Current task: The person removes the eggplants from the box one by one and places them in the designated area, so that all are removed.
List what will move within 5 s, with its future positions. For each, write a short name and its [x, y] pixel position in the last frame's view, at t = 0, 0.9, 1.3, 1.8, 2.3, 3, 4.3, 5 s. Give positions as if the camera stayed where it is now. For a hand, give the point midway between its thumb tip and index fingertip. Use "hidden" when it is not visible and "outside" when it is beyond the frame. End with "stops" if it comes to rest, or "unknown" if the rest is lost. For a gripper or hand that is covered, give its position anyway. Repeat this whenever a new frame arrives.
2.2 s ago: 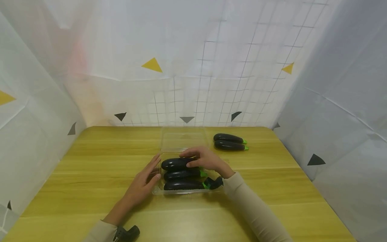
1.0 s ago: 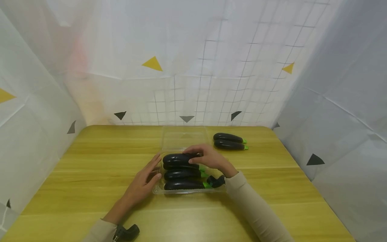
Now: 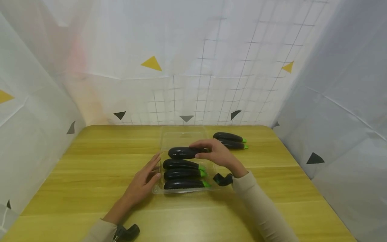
dark purple eggplant: [187, 153] [197, 153] [201, 152] [209, 148] [216, 144] [224, 143] [230, 146] [231, 145]
right hand: [196, 152] [205, 153] [210, 152] [217, 149] [225, 145] [232, 143] [239, 145] [239, 146]

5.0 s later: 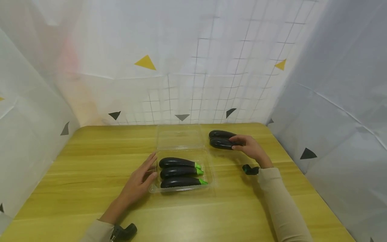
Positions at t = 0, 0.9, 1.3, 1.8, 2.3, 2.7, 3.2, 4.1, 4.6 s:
right hand: [234, 144] [234, 147] [235, 148] [238, 147] [238, 147] [238, 147] [237, 142] [232, 133] [218, 132]

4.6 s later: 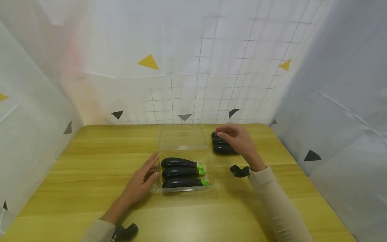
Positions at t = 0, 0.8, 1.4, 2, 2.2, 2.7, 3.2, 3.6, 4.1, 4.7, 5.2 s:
dark purple eggplant: [180, 162] [180, 162] [180, 162] [180, 162] [180, 162] [179, 163] [179, 162] [179, 162] [178, 158] [179, 154] [181, 154]
right hand: [220, 133] [196, 139] [186, 148] [182, 155] [182, 157] [181, 163] [181, 162] [182, 161] [182, 157] [183, 153] [187, 153]

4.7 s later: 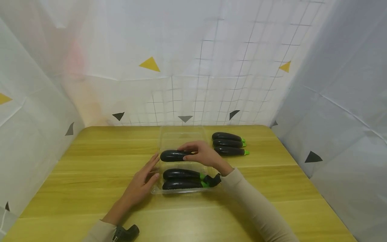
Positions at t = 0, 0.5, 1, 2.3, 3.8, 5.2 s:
dark purple eggplant: [180, 155] [182, 155] [187, 153] [203, 151] [222, 150] [232, 153]
right hand: [184, 155] [188, 154] [194, 153] [209, 150] [228, 149] [239, 152]

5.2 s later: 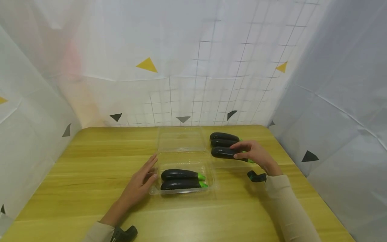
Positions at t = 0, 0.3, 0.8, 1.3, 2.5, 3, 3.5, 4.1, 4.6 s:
dark purple eggplant: [230, 153] [230, 154] [231, 157] [231, 157] [232, 161] stops
right hand: [236, 152] [236, 153] [237, 155] [237, 157] [239, 158] [240, 159] [241, 154] [238, 145] [232, 143]

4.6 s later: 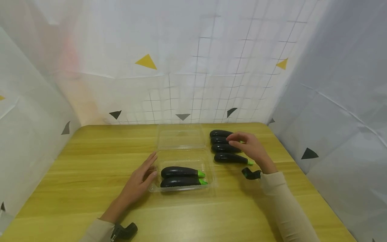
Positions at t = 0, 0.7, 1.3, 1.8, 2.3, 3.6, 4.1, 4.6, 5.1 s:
right hand: [232, 141] [217, 142] [205, 145] [199, 148] [195, 151] [184, 163] [183, 168] stops

